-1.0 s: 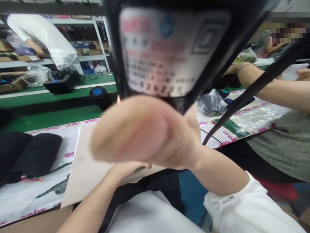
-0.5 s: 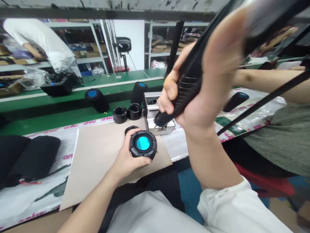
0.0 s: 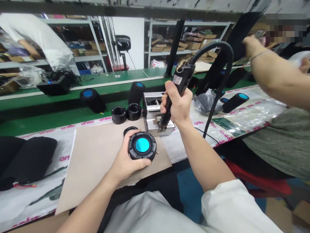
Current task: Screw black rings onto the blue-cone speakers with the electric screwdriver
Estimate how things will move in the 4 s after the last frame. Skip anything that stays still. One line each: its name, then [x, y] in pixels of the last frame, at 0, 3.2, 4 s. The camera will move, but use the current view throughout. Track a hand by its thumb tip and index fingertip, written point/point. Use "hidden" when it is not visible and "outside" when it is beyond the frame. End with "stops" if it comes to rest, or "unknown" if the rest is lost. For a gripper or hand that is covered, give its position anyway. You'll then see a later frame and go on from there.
black electric screwdriver: [175, 92] [183, 150] [181, 149]
black speaker with blue cone: [142, 148] [53, 109] hidden
black speaker with blue cone: [93, 100] [93, 100] [49, 105]
left hand: [151, 160]/[139, 132] [50, 94]/[44, 92] [75, 110]/[44, 88]
right hand: [168, 82]/[168, 95] [184, 135]/[177, 140] [172, 136]/[173, 137]

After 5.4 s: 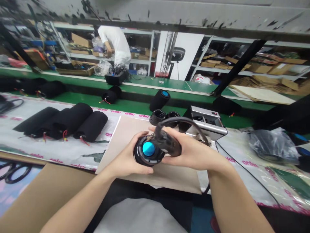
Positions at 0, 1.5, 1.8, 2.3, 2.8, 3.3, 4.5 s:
black electric screwdriver: [170, 144] [171, 151] [184, 148] [177, 146] [174, 146] [173, 148] outside
black speaker with blue cone: [148, 151] [151, 151] [151, 151] [151, 152] [153, 152] [152, 154] [153, 157]
black plastic ring: [151, 148] [153, 148] [159, 145] [152, 149] [153, 149] [152, 152] [158, 156]
left hand: [155, 173]/[148, 133] [160, 171]/[151, 135] [161, 170]/[152, 133] [161, 171]/[150, 131] [161, 173]/[151, 131] [162, 173]/[153, 135] [168, 169]/[159, 141]
right hand: [162, 159]/[151, 132] [153, 164]/[164, 136] [160, 159]/[169, 133] [160, 161]/[162, 134] [157, 163]/[159, 133] [157, 164]/[160, 139] outside/[303, 131]

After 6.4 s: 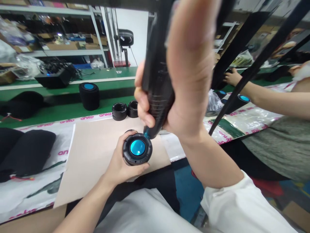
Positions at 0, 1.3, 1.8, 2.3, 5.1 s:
black speaker with blue cone: [137, 150] [136, 145] [135, 153] [136, 147] [98, 107]
left hand: [148, 163]/[134, 133] [149, 160]/[134, 131] [147, 158]/[140, 139] [148, 163]/[135, 133] [99, 101]/[92, 99]

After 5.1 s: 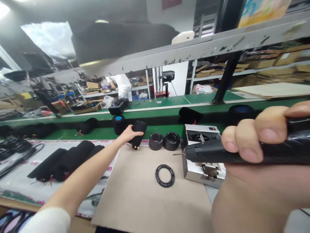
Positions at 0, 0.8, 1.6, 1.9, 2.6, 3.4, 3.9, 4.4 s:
black electric screwdriver: hidden hidden [184, 129] [168, 170] [153, 174] [158, 180] [152, 189] [215, 188]
black speaker with blue cone: [138, 133] [141, 124] stops
black speaker with blue cone: [119, 124] [119, 124] [139, 176] [139, 176] [138, 183] [142, 186] [142, 189] [141, 188]
black plastic ring: [165, 175] [165, 175] [165, 175] [158, 175] [141, 175] [140, 184] [139, 187] [139, 187]
left hand: [140, 129]/[136, 126] [128, 123]/[115, 112] [144, 196]/[130, 154] [143, 197]/[134, 158] [135, 210]/[136, 164] [140, 215]/[140, 165] [143, 218]/[139, 167] [149, 210]/[142, 168]

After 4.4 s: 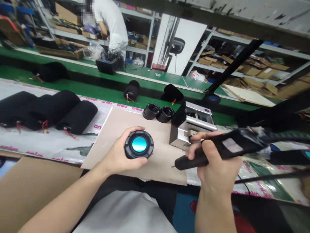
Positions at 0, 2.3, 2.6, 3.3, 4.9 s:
black electric screwdriver: [218, 149] hidden hidden [283, 105] hidden
black speaker with blue cone: [139, 146] [165, 148] stops
black plastic ring: [139, 144] [169, 147] stops
left hand: [149, 161]/[143, 130] [175, 162]/[171, 134] stops

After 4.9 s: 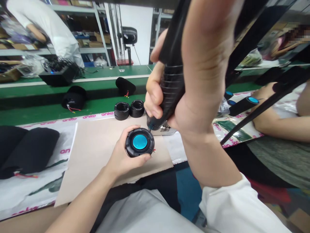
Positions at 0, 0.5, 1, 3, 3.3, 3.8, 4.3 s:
black electric screwdriver: hidden hidden [201, 79] [229, 62] [188, 88] [223, 63] hidden

